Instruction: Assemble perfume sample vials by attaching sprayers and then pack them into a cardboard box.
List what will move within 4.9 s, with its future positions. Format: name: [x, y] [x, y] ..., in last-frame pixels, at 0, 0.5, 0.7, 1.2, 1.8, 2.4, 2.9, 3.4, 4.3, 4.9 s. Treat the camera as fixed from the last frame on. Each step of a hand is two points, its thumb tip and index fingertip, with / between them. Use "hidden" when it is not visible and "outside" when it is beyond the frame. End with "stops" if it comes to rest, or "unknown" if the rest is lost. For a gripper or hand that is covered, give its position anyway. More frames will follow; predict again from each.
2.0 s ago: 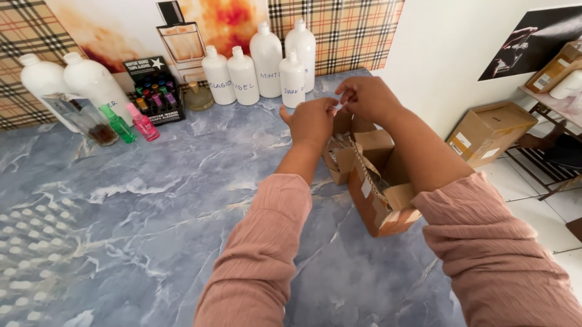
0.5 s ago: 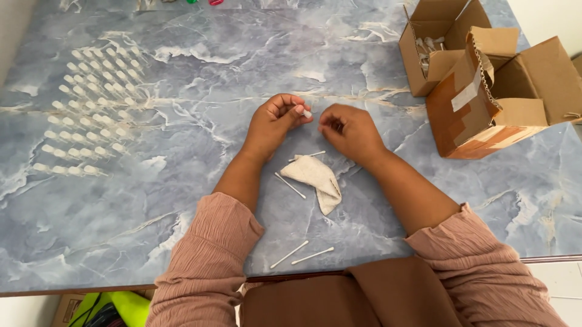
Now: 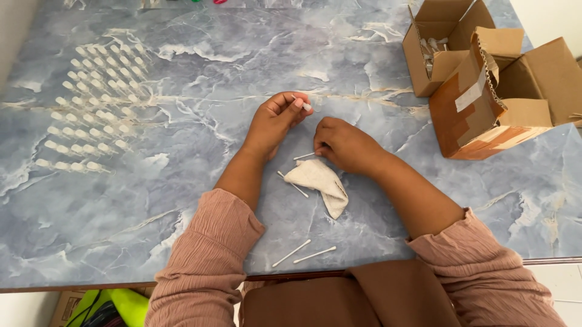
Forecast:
small white sprayer with dip tube: [306, 107] [298, 101] [303, 105] [305, 106] [302, 105] [300, 102] [302, 103] [321, 113] [327, 119] [322, 114]
white cotton swab: [309, 154] [315, 108] [317, 109] [320, 112] [317, 115] [310, 160] stops
off-white wiping cloth: [322, 183] [322, 183] [322, 183] [322, 183] [322, 183] [322, 183] [340, 162] [339, 129] [346, 138] [340, 138]
left hand: [301, 99]/[306, 96] [291, 95]/[296, 92] [300, 98]/[302, 95] [304, 103]/[305, 98] [299, 100]/[302, 94] [295, 97]/[300, 92] [297, 97]/[302, 93] [323, 118]/[319, 105] [322, 121]/[322, 113] [322, 118]/[318, 110]
right hand: [315, 150]/[319, 149] [328, 113]/[327, 114] [328, 114]/[327, 114] [329, 116]/[327, 115] [330, 120]/[327, 122] [306, 163]/[312, 155] [334, 141]/[333, 145] [339, 106]/[337, 89] [340, 113]/[336, 109] [336, 109]/[339, 102]

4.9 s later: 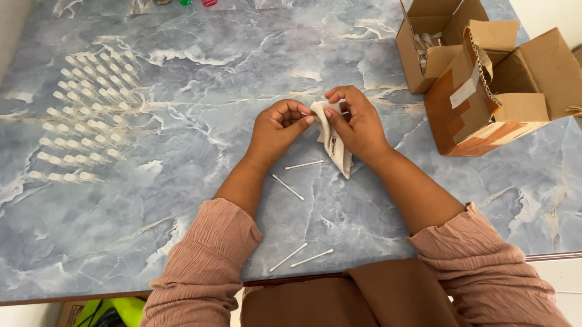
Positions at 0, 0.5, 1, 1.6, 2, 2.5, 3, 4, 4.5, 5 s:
small white sprayer with dip tube: [314, 114] hidden hidden hidden [306, 107] [308, 111] [309, 113] [294, 105] [314, 112] [335, 88]
off-white wiping cloth: [333, 138] [334, 141] [335, 142] [333, 142] [335, 135] [336, 126] [335, 138] [340, 148] [330, 151] [330, 151]
left hand: [314, 118]/[309, 111] [315, 117]/[309, 112] [315, 121]/[309, 118] [312, 119]/[307, 117] [300, 104]/[296, 105] [305, 109]/[305, 97] [312, 116]/[302, 98] [295, 103]/[292, 89] [314, 112]/[313, 104] [307, 112]/[306, 81]
right hand: [328, 109]/[331, 101] [319, 120]/[319, 109] [318, 123]/[321, 112] [317, 122]/[320, 109] [317, 113]/[321, 106] [333, 102]/[335, 89] [322, 120]/[322, 108] [320, 131]/[322, 124] [312, 119]/[314, 104] [335, 89]/[340, 78]

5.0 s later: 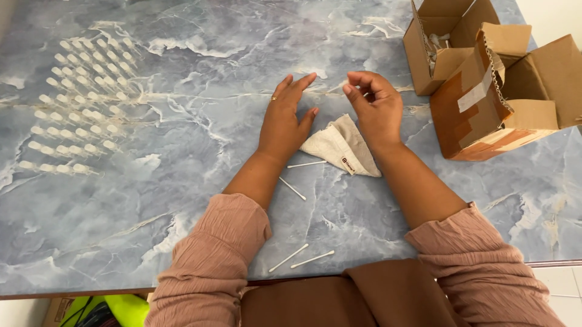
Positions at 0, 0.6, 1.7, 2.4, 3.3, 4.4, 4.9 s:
small white sprayer with dip tube: [344, 85] [329, 97] [327, 102] [322, 83] [338, 78] [329, 79] [329, 81]
clear glass sample vial: hidden [319, 106] [322, 108] [322, 99] [334, 94] [328, 97] [326, 98]
left hand: [314, 109]/[314, 77] [316, 116]/[316, 80] [321, 111]/[324, 99] [320, 106]/[317, 76] [325, 104]/[328, 82] [323, 103]/[323, 85] [325, 105]/[321, 85]
right hand: [344, 87]/[349, 76] [329, 98]/[332, 95] [330, 104]/[328, 97] [320, 111]/[326, 78] [331, 100]/[344, 70] [326, 106]/[336, 75] [324, 109]/[334, 76]

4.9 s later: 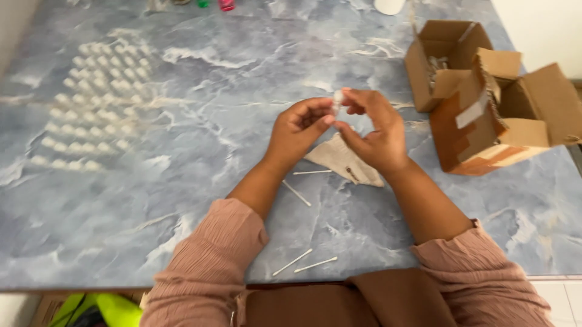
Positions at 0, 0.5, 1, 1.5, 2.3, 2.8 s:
small white sprayer with dip tube: [338, 96] [266, 104] [120, 157] [115, 164] stops
clear glass sample vial: [335, 112] [260, 115] [129, 166] [124, 173] [124, 168] [124, 168]
left hand: [333, 118]/[330, 99] [255, 123]/[253, 109] [121, 181]/[111, 166] [114, 190]/[106, 175] [91, 197]/[92, 195] [177, 149]/[187, 126]
right hand: [334, 122]/[345, 91] [264, 117]/[266, 108] [129, 168]/[128, 159] [128, 172]/[125, 168] [135, 157]/[143, 158] [257, 93]/[271, 92]

